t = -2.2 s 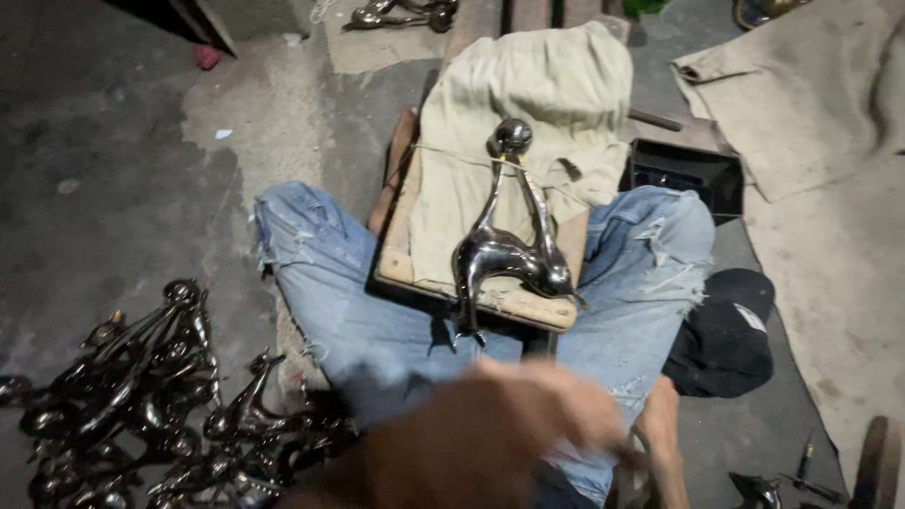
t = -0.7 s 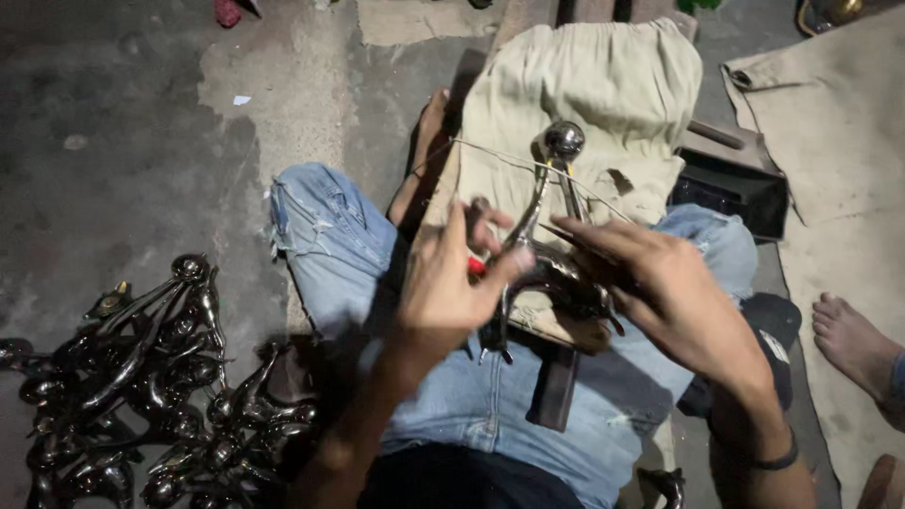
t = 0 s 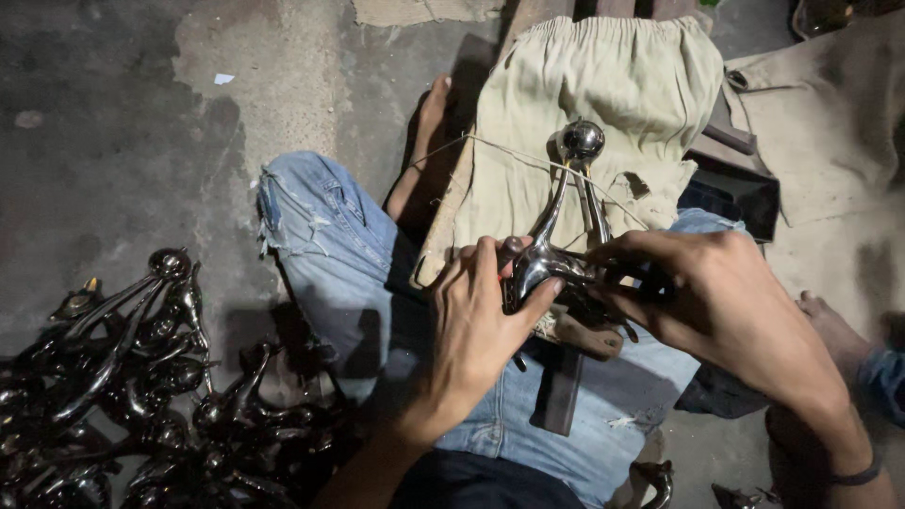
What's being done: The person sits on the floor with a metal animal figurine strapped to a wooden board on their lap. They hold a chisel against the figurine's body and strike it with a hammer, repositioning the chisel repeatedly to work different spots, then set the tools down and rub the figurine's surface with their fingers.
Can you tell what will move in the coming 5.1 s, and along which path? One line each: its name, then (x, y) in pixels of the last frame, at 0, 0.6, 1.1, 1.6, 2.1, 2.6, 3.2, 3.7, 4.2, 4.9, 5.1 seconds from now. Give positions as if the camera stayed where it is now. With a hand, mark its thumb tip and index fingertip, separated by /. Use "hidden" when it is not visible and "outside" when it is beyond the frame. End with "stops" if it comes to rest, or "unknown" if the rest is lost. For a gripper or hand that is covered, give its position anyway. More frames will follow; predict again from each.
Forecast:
metal chisel with dark handle: (508, 253) (521, 266) (526, 287) (531, 297) (517, 309) (504, 270) (401, 235) (404, 241) (524, 258) stops
two-pronged metal divider: (622, 276) (602, 278) (594, 303) hidden hidden hidden hidden hidden (632, 320) stops
left hand: (554, 285)/(513, 253) (556, 296)/(515, 264) (560, 307)/(526, 263) (563, 314)/(526, 272) (558, 331)/(514, 300) (516, 280)/(504, 259) (438, 231)/(439, 224) (450, 233)/(450, 227) (556, 304)/(527, 231) stops
right hand: (638, 306)/(610, 246) (671, 292)/(598, 252) (696, 331)/(613, 282) (722, 344)/(725, 356) (585, 270)/(640, 306) (623, 279)/(629, 279) (561, 270)/(558, 219) (617, 340)/(602, 308) (605, 328)/(606, 284) (611, 337)/(604, 292) (621, 344)/(610, 295)

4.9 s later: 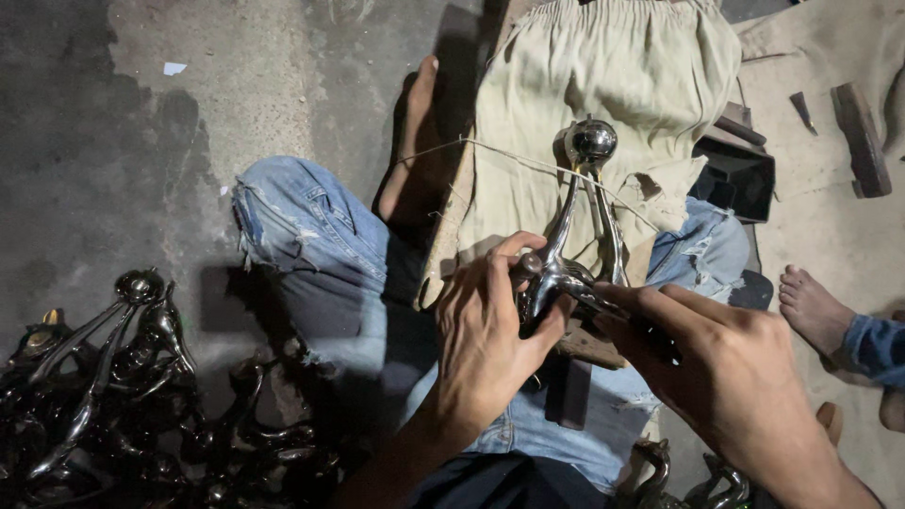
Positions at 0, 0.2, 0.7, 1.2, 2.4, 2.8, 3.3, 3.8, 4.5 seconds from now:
metal chisel with dark handle: (526, 267) (526, 268) (532, 271) (494, 271) (382, 251) (427, 231) (485, 209) (467, 253) (455, 293)
left hand: (557, 305)/(531, 239) (561, 305)/(531, 241) (571, 303)/(534, 240) (557, 338)/(488, 233) (436, 242)/(416, 221) (485, 248)/(474, 224) (518, 241)/(509, 197) (515, 262)/(509, 237) (505, 308)/(488, 307)
right hand: (620, 342)/(613, 297) (629, 347)/(617, 297) (636, 345)/(605, 299) (586, 257)/(627, 252) (521, 229)/(541, 209) (577, 339)/(525, 289) (575, 313)/(568, 259) (619, 325)/(567, 273) (628, 268)/(571, 269)

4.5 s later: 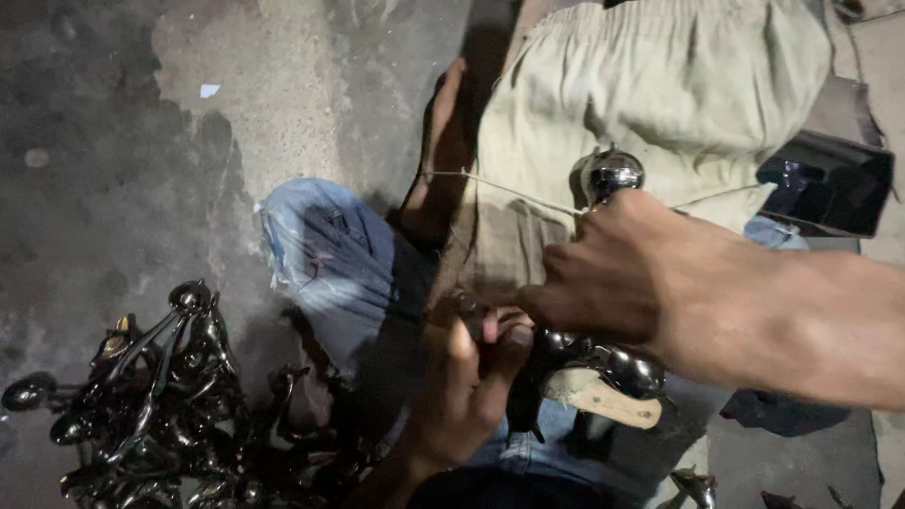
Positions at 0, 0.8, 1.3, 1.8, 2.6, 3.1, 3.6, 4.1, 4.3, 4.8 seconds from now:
metal chisel with dark handle: (471, 314) (541, 346) (607, 331) (618, 334) (561, 335) (533, 373) (535, 377) (482, 356) (472, 332) (533, 329)
two-pronged metal divider: hidden (699, 308) (708, 345) (700, 348) (629, 334) (662, 347) (694, 360) hidden hidden hidden
left hand: (521, 335)/(506, 328) (586, 341)/(560, 303) (637, 352)/(591, 321) (653, 352)/(601, 310) (597, 349)/(564, 302) (558, 347)/(543, 341) (557, 348)/(548, 349) (532, 345)/(521, 341) (528, 353)/(513, 326) (541, 331)/(559, 303)
right hand: (655, 308)/(593, 298) (692, 353)/(708, 272) (721, 358)/(689, 310) (771, 386)/(695, 307) (751, 356)/(685, 330) (654, 322)/(713, 331) (775, 357)/(749, 335) (657, 350)/(669, 348) (658, 374)/(665, 366) (662, 470)/(634, 399)

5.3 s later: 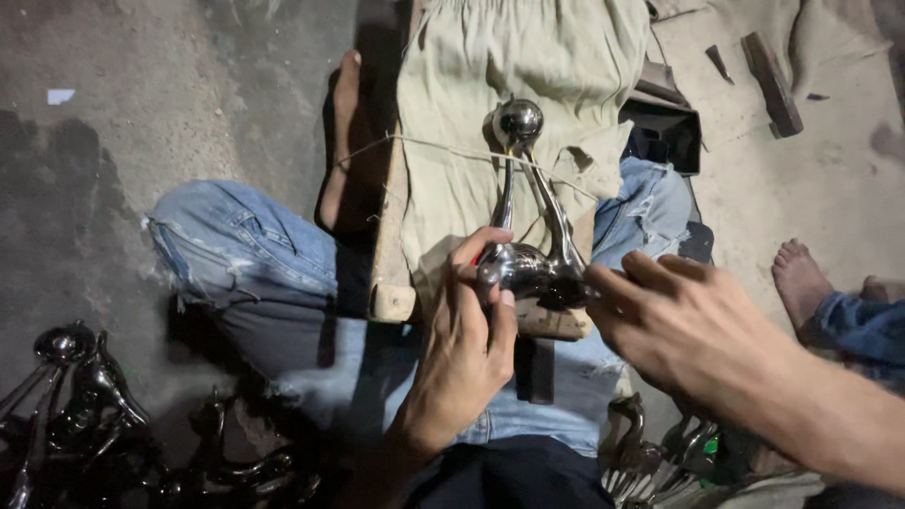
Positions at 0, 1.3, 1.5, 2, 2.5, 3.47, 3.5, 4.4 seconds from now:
metal chisel with dark handle: (486, 283) (476, 323) (476, 317) (486, 296) (566, 295) (567, 289) (567, 289) (438, 317)
two-pronged metal divider: hidden hidden hidden (601, 254) (644, 310) (646, 307) (646, 308) hidden
left hand: (504, 291)/(497, 234) (494, 309)/(481, 310) (491, 311)/(482, 305) (518, 294)/(495, 276) (588, 300)/(552, 273) (586, 286)/(548, 263) (586, 287)/(548, 263) (481, 287)/(466, 258)
right hand: (657, 328)/(596, 294) (612, 267)/(632, 298) (609, 260)/(633, 278) (673, 270)/(613, 221) (649, 335)/(637, 282) (629, 331)/(607, 284) (630, 331)/(608, 284) (597, 265)/(610, 263)

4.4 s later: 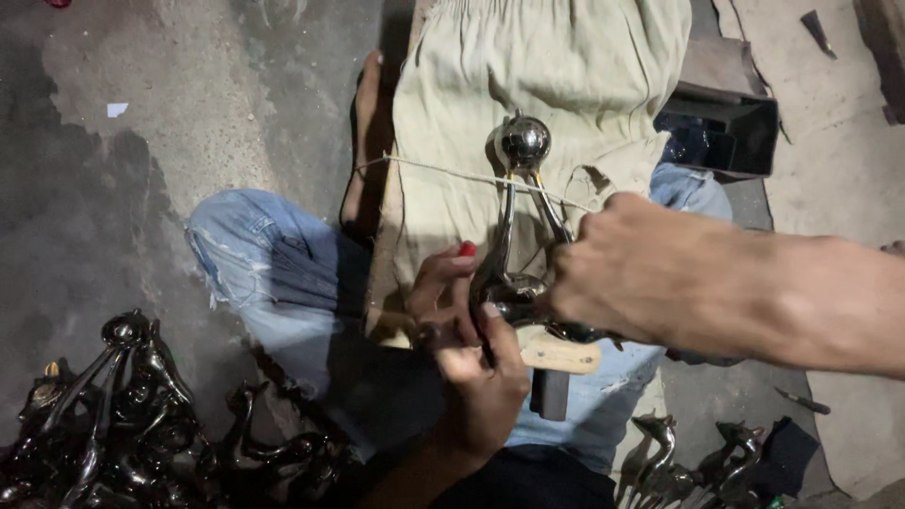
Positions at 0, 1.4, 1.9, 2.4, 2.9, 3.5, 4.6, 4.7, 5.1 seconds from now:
metal chisel with dark handle: (436, 336) (426, 309) (433, 308) (589, 336) (656, 242) (646, 250) (655, 242) stops
two-pronged metal divider: hidden (628, 294) (630, 300) (633, 312) (636, 328) stops
left hand: (485, 306)/(464, 280) (477, 302)/(454, 268) (464, 319)/(467, 257) (639, 340)/(661, 272) (508, 265)/(512, 241) (507, 255)/(509, 233) (495, 269)/(517, 255) stops
right hand: (621, 284)/(637, 282) (610, 306)/(638, 284) (630, 301)/(647, 278) (587, 326)/(591, 289) (623, 258)/(681, 219) (601, 270)/(605, 247) (596, 286)/(601, 279) (595, 281)/(602, 273) (603, 286)/(607, 275)

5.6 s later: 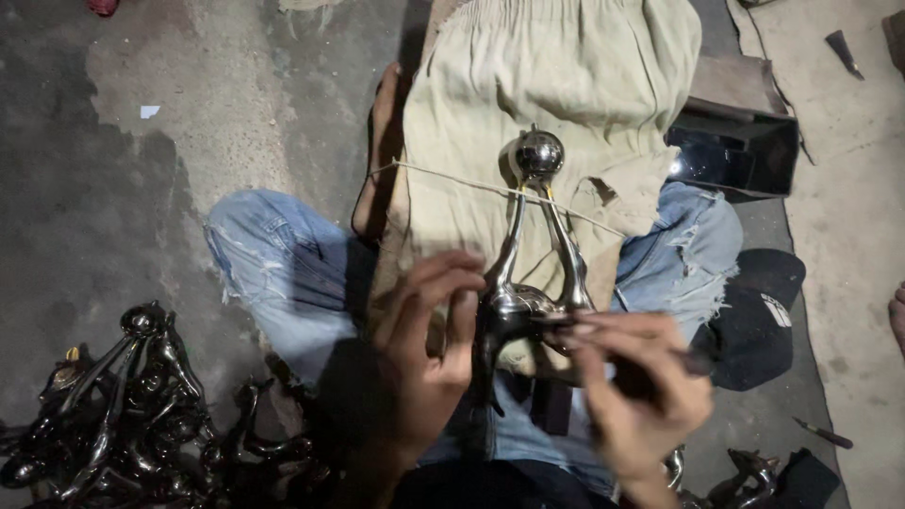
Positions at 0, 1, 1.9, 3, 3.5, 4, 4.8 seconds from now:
metal chisel with dark handle: (643, 348) (602, 328) (593, 330) hidden hidden (423, 377) (598, 295)
two-pronged metal divider: hidden hidden hidden (628, 316) (670, 363) hidden hidden
left hand: (481, 284)/(479, 267) (517, 359)/(491, 268) (501, 349)/(488, 273) (470, 328)/(468, 294) (460, 339)/(460, 312) (484, 347)/(483, 312) (559, 272)/(617, 268)
right hand: (577, 333)/(587, 323) (543, 310)/(553, 305) (533, 312)/(543, 302) (631, 336)/(658, 329) (676, 357)/(674, 357) (701, 345)/(706, 327) (589, 296)/(595, 271)

